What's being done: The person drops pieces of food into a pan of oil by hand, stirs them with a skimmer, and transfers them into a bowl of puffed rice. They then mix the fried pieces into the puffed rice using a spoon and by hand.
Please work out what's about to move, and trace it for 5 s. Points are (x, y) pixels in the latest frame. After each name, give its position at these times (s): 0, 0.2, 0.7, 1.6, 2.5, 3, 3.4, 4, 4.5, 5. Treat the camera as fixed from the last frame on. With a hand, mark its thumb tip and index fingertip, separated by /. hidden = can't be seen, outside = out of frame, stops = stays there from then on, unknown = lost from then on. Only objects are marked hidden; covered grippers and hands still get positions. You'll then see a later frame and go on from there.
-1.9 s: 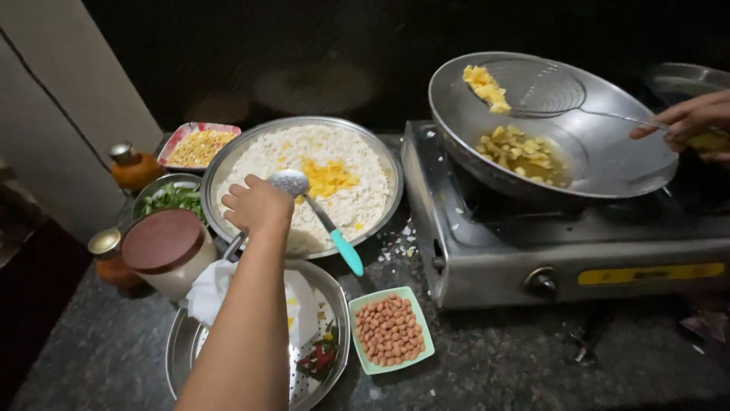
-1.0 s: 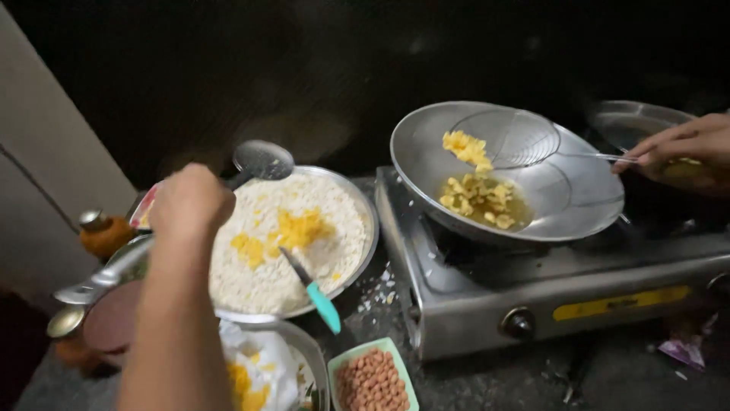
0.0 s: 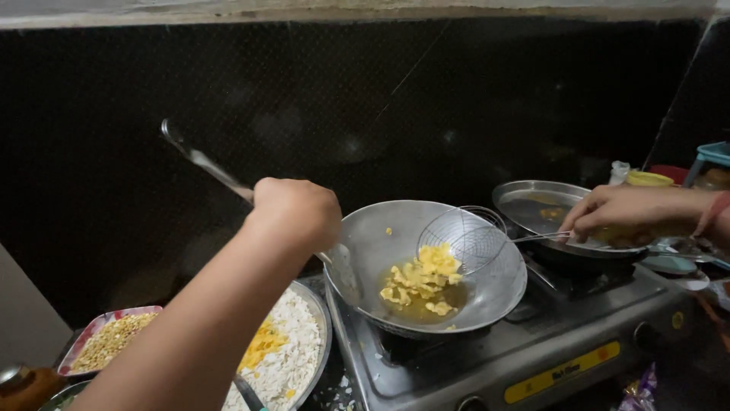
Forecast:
perforated steel spoon: (341, 272) (362, 289) (368, 294) (375, 289) (386, 275) (409, 277) (413, 263) (412, 301) (426, 272) (305, 242)
wire skimmer with yellow handle: (465, 241) (476, 257) (482, 243) (467, 263) (469, 263) (474, 253) (468, 260) (461, 267) (457, 272) (463, 260)
pale yellow fried flakes: (424, 280) (430, 284) (431, 284) (427, 285) (432, 283) (440, 276) (437, 284) (441, 287) (442, 291) (454, 271)
left hand: (318, 235)/(317, 231) (334, 250)/(334, 248) (347, 260)/(347, 254) (362, 258)/(359, 250) (364, 243)/(360, 239) (379, 260)/(376, 257) (382, 249)/(381, 251) (390, 280)/(391, 271) (405, 252)/(403, 248) (362, 255)/(360, 250)
right hand: (581, 236)/(568, 238) (582, 248)/(576, 255) (583, 238)/(575, 236) (563, 260)/(552, 259) (569, 263)/(555, 270) (564, 259)/(557, 258) (551, 264)/(542, 263) (559, 266)/(556, 258) (549, 281)/(551, 274) (566, 262)/(569, 258)

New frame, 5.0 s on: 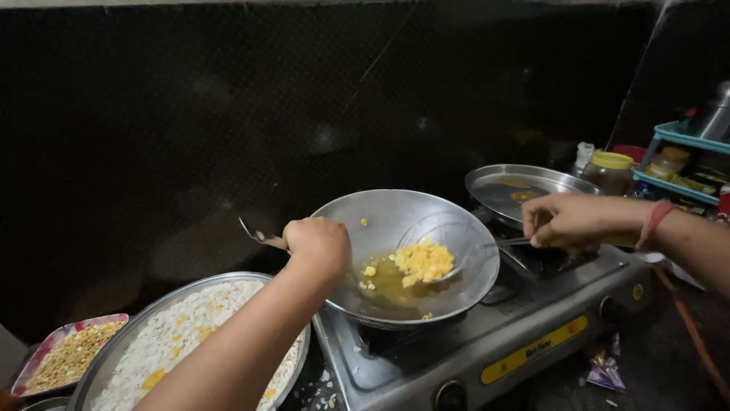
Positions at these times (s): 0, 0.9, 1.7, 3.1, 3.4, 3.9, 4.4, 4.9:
perforated steel spoon: (271, 241) (293, 248) (279, 258) (306, 193) (312, 203) (319, 216) (329, 210) (340, 213)
wire skimmer with yellow handle: (433, 248) (408, 258) (446, 235) (380, 193) (388, 220) (398, 217) (404, 193) (410, 196)
pale yellow fried flakes: (423, 261) (392, 275) (435, 256) (359, 206) (366, 229) (377, 226) (382, 198) (390, 203)
left hand: (331, 251)/(330, 246) (361, 245)/(361, 250) (348, 269)/(346, 264) (262, 232)/(263, 228) (276, 249)/(276, 232) (280, 274)/(285, 246) (291, 274)/(295, 245) (305, 273)/(308, 245)
right hand: (531, 244)/(534, 240) (490, 260)/(490, 255) (542, 230)/(538, 223) (471, 233)/(470, 226) (475, 254)/(476, 246) (475, 271)/(480, 260) (486, 267)/(487, 254) (493, 261)/(496, 253)

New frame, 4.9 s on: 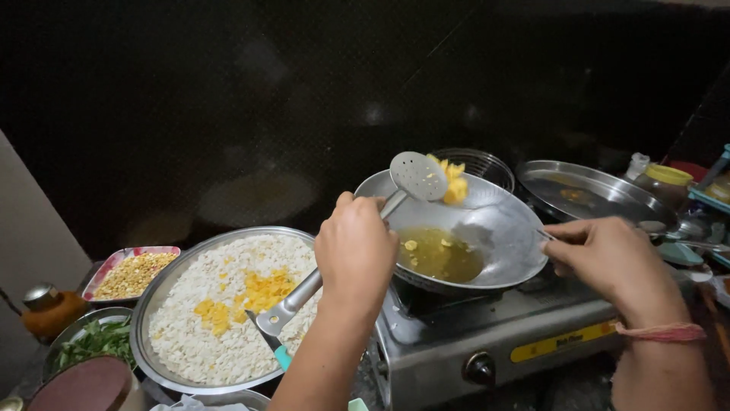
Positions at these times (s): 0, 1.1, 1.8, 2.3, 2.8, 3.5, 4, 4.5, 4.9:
perforated steel spoon: (417, 177) (426, 175) (416, 172) (414, 172) (408, 168) (402, 163) (392, 158) (362, 181) (188, 210)
wire skimmer with yellow handle: (472, 177) (469, 182) (465, 194) (472, 184) (472, 186) (464, 185) (454, 186) (449, 184) (302, 180)
pale yellow fried flakes: (452, 182) (446, 190) (436, 197) (444, 190) (442, 190) (434, 190) (426, 193) (422, 191) (290, 189)
left hand: (378, 225)/(382, 202) (380, 223)/(384, 197) (375, 219)/(379, 195) (375, 224)/(375, 197) (368, 217)/(368, 189) (368, 223)/(367, 192) (360, 221)/(361, 188) (336, 232)/(335, 204) (175, 261)/(182, 240)
right hand: (546, 249)/(548, 243) (552, 251)/(552, 249) (552, 258)/(553, 254) (556, 254)/(554, 248) (559, 247)/(557, 244) (550, 248)/(553, 240) (538, 248)/(543, 242) (527, 245)/(531, 238) (372, 235)/(377, 215)

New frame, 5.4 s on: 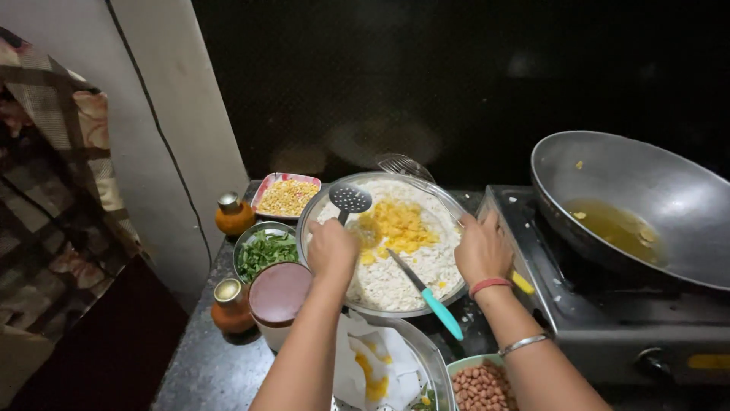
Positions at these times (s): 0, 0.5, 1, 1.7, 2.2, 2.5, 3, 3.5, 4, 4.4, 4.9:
perforated steel spoon: (349, 200) (350, 214) (346, 221) (334, 231) stops
wire skimmer with yellow handle: (405, 174) (401, 208) (396, 215) stops
white plastic bag: (374, 363) (374, 363) (374, 363) (366, 382) (368, 361) (368, 368) (360, 336) (366, 327) (379, 337) (378, 352) (372, 353)
handful of orange-yellow corn flakes: (373, 380) (373, 380) (373, 380) (373, 380) (370, 369) (378, 377) (376, 362) (373, 349) hidden hidden hidden
left hand: (343, 233)/(338, 232) (356, 255)/(352, 237) (368, 281)/(361, 258) (368, 324)/(364, 296) (338, 329)/(334, 319) (343, 319)/(344, 314) (365, 299)/(356, 303) (363, 295)/(333, 295) (372, 332)/(341, 307) (377, 330)/(369, 313) (428, 329)/(419, 311)
right hand: (469, 239)/(460, 222) (455, 256)/(447, 236) (397, 296)/(396, 281) (403, 350)/(401, 333) (419, 317)/(415, 311) (406, 315)/(397, 311) (385, 343)/(382, 353) (390, 338)/(405, 324) (389, 344)/(385, 338) (393, 339)/(381, 345) (431, 338)/(415, 336)

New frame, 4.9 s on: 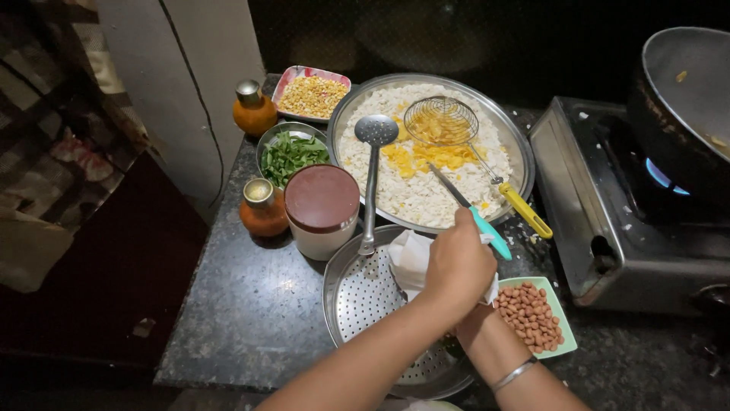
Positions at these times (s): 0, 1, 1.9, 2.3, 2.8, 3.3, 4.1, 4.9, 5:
white plastic bag: (415, 263) (428, 297) (420, 290) (373, 253) (393, 251) (420, 260) (351, 260) stops
handful of orange-yellow corn flakes: hidden hidden (438, 261) (436, 257) (473, 232) (471, 235) (467, 214) (410, 224) (410, 224)
left hand: (474, 244)/(464, 226) (430, 219)/(427, 208) (401, 231)/(399, 214) (407, 300)/(405, 290) (423, 252)/(416, 241) (401, 251)/(395, 228) (421, 224)/(428, 187) (392, 185)/(423, 168) (392, 186)/(416, 175)
right hand: (457, 257)/(440, 255) (425, 242)/(409, 243) (421, 239)/(428, 252) (420, 236)/(427, 249) (458, 210)/(462, 224) (454, 213)/(461, 227) (453, 191)/(459, 204) (454, 184)/(415, 172) (459, 180)/(415, 166)

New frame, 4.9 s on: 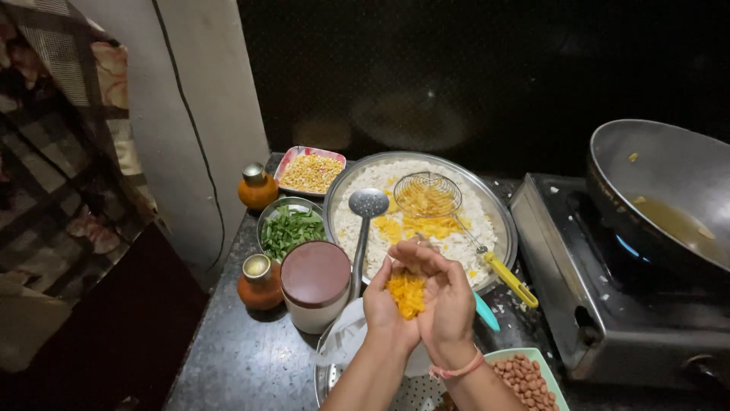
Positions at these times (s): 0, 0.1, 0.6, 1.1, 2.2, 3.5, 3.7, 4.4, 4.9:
perforated steel spoon: (368, 203) (368, 203) (368, 203) (368, 203) (368, 203) (371, 190) (376, 188) (375, 87) (589, 51)
wire skimmer with yellow handle: (428, 196) (428, 196) (428, 196) (428, 196) (428, 196) (439, 176) (452, 155) (483, 122) (681, 53)
white plastic bag: (348, 337) (348, 337) (348, 337) (348, 337) (348, 337) (348, 337) (402, 301) (393, 336) (393, 336)
handful of orange-yellow corn flakes: (406, 293) (407, 293) (418, 283) hidden (692, 216) stops
left hand: (387, 257)/(415, 241) (388, 258)/(409, 247) (400, 243)/(426, 227) (502, 220)/(502, 204) outside/(694, 93) (385, 222)/(373, 214) (391, 201)/(374, 205) (392, 144)/(373, 155) (546, 132)/(540, 119)
right hand: (443, 259)/(407, 248) (447, 256)/(407, 242) (444, 239)/(421, 224) (501, 222)/(461, 203) outside (497, 214)/(498, 205) (522, 169)/(520, 168) (599, 130)/(586, 125) outside

